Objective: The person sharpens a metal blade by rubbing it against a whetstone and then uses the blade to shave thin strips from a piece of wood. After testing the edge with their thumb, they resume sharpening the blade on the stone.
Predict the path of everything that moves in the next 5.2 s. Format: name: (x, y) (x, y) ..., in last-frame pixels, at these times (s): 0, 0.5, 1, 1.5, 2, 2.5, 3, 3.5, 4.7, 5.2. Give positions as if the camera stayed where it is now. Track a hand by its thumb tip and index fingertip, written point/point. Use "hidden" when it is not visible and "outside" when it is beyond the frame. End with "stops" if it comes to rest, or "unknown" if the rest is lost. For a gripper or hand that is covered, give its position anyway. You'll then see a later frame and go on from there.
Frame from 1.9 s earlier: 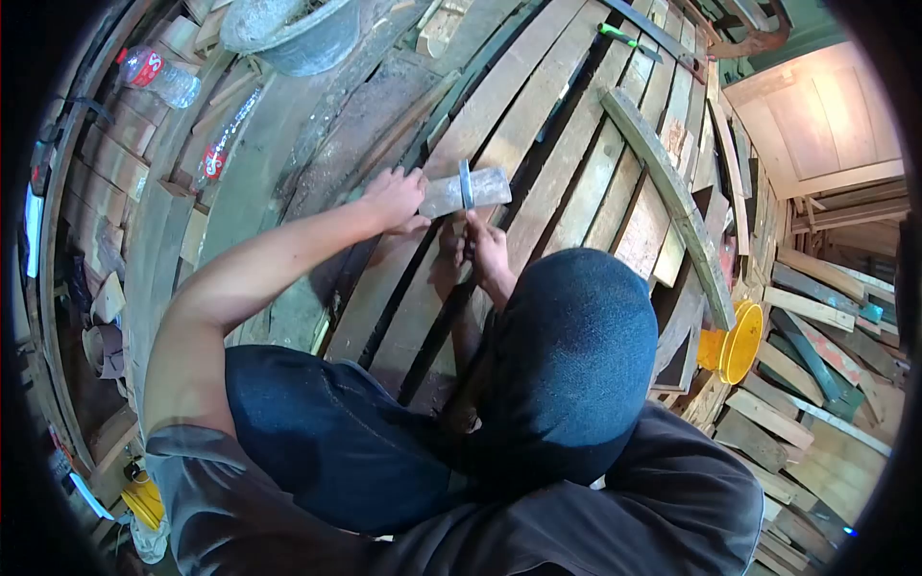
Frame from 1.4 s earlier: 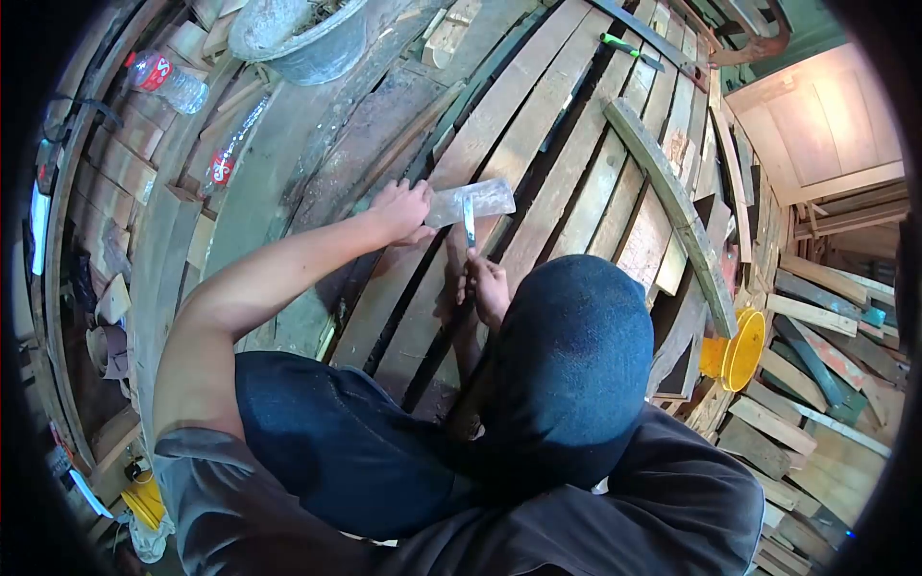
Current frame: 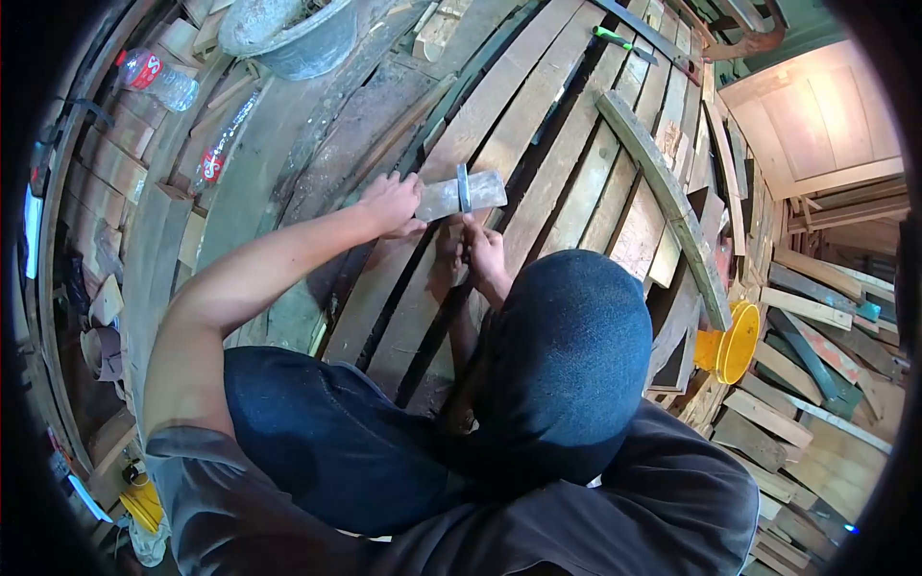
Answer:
small metal blade with wooden handle: (465, 206) (463, 224) (462, 209) (465, 212) (466, 224) (461, 203) (462, 237) (463, 208) (559, 200) (551, 202)
gray rectangular whetstone: (460, 194) (458, 195) (461, 194) (464, 191) (463, 193) (462, 193) (462, 194) (462, 193) (457, 176) (453, 162)
left hand: (421, 227)/(413, 183) (420, 225)/(411, 182) (419, 222)/(413, 181) (428, 220)/(416, 176) (429, 222)/(415, 185) (428, 226)/(416, 188) (426, 222)/(413, 184) (429, 225)/(416, 188) (424, 182)/(425, 160) (419, 178)/(410, 151)
right hand: (470, 219)/(463, 242) (465, 235)/(461, 261) (468, 223)/(462, 247) (468, 224)/(464, 249) (467, 237)/(461, 261) (469, 214)/(460, 239) (464, 251)/(457, 274) (471, 221)/(464, 245) (566, 215)/(556, 233) (559, 218)/(548, 235)

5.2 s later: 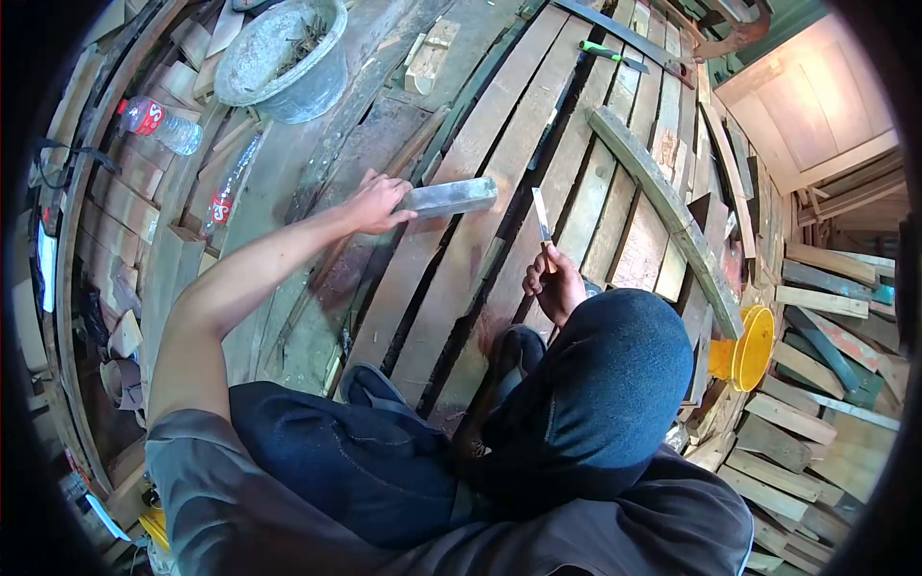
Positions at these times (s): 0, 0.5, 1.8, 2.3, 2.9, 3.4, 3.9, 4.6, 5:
small metal blade with wooden handle: (545, 230) (537, 233) (463, 245) (459, 228) (464, 229) (456, 259) (457, 241) (452, 260) (454, 251)
gray rectangular whetstone: (448, 197) (447, 206) (448, 213) stops
left hand: (415, 216)/(405, 189) (413, 231)/(388, 222) (412, 244)/(418, 204) (418, 241)/(417, 200) (409, 245)/(413, 199) (412, 252)/(410, 208) (413, 252)/(412, 207) (411, 250)/(407, 206) (409, 250)/(403, 208)
right hand: (553, 246)/(544, 264) (545, 247)/(538, 265) (467, 257)/(465, 280) (465, 241)/(456, 264) (467, 241)/(462, 267) (461, 269)/(456, 294) (463, 258)/(458, 282) (455, 273)/(451, 297) (460, 262)/(456, 287)

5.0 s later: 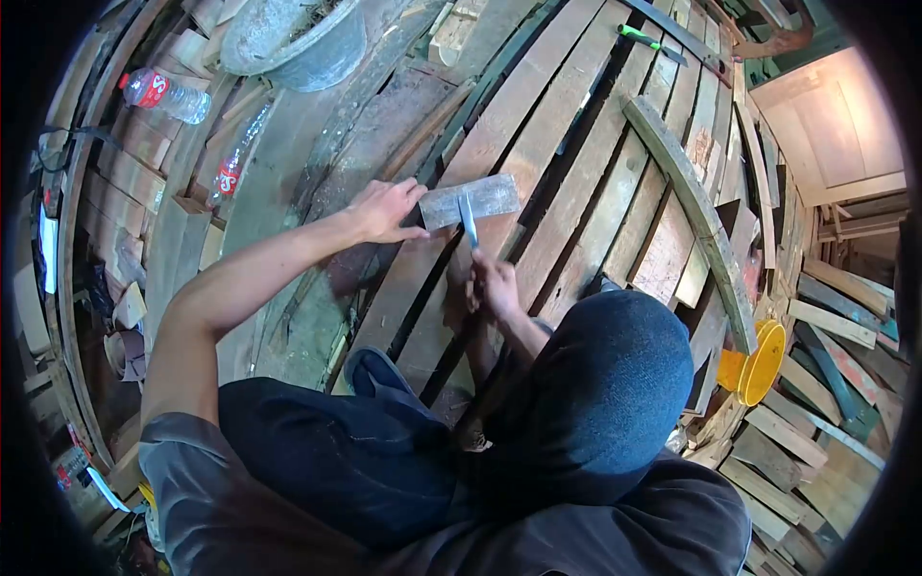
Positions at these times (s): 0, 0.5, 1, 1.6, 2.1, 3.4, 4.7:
left hand: (424, 235)/(420, 188) (422, 238)/(421, 190) (424, 248)/(460, 207) (439, 260)/(464, 207) (443, 272)/(461, 211) (469, 269)/(458, 204) (480, 276)/(460, 211)
right hand: (478, 251)/(472, 276) (478, 245)/(473, 271) (477, 251)/(473, 276) (471, 265)/(482, 257) (471, 273)/(483, 262) (470, 270)/(484, 268) (471, 282)/(480, 275)

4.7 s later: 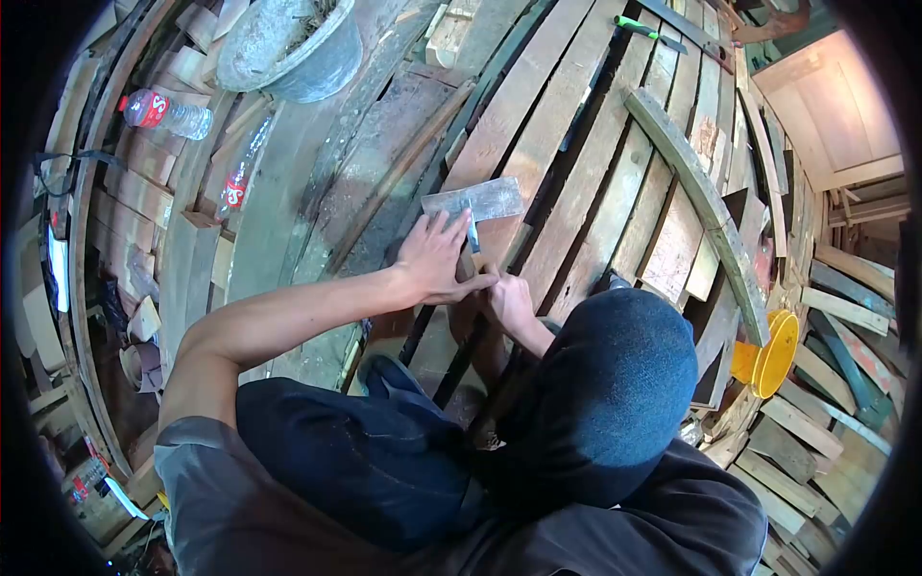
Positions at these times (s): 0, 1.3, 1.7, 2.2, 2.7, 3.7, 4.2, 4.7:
left hand: (486, 279)/(463, 215) (488, 275)/(458, 206) (489, 279)/(458, 210) (492, 271)/(458, 201) (495, 275)/(457, 205) (503, 266)/(460, 199) (498, 274)/(461, 210) (503, 263)/(460, 200)

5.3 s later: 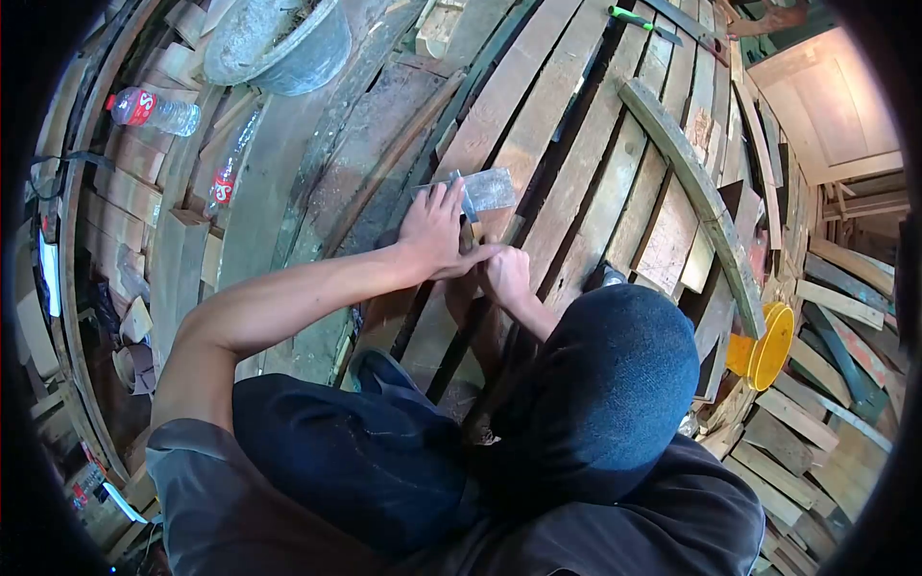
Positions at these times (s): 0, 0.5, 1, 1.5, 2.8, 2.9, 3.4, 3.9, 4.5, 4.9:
small metal blade with wooden handle: (473, 219) (492, 208) (508, 209) (513, 211) (499, 222) stops
left hand: (494, 260)/(455, 191) (467, 223)/(455, 163) (453, 219)/(452, 179) (428, 180)/(420, 170) (477, 167)/(481, 183) (476, 165)/(480, 182) (476, 170)/(477, 181) (478, 170)/(483, 180) (480, 173)/(495, 173) (476, 169)/(491, 168)
right hand: (481, 258)/(483, 255) (492, 241)/(505, 244) (505, 240)/(519, 243) (531, 232)/(520, 252) (527, 248)/(514, 274) (526, 247)/(511, 274) (524, 248)/(511, 277) (525, 248)/(517, 279) (531, 246)/(524, 278) (529, 242)/(515, 273)

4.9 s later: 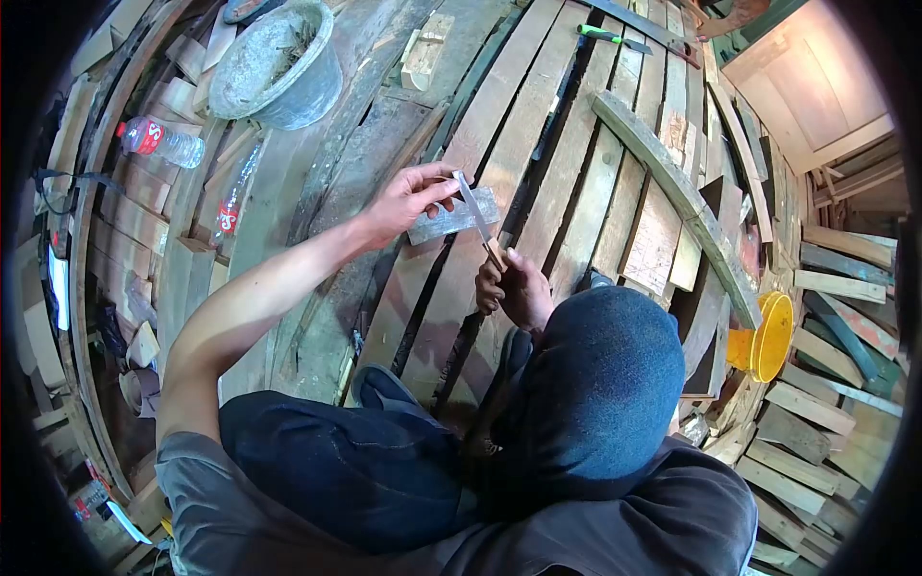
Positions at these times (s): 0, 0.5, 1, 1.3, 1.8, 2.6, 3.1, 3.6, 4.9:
left hand: (454, 184)/(469, 183) (459, 190)/(464, 198) (469, 188)/(463, 199) (466, 192)/(459, 203) (472, 189)/(470, 196) (428, 184)/(429, 184) (406, 235)/(414, 203) (423, 220)/(423, 198) (446, 200)/(450, 206)
right hand: (509, 248)/(498, 278) (490, 254)/(486, 275) (503, 249)/(498, 271) (504, 246)/(499, 271) (494, 252)/(493, 267) (495, 241)/(502, 253) (478, 252)/(487, 255) (480, 244)/(472, 261) (484, 248)/(469, 266)

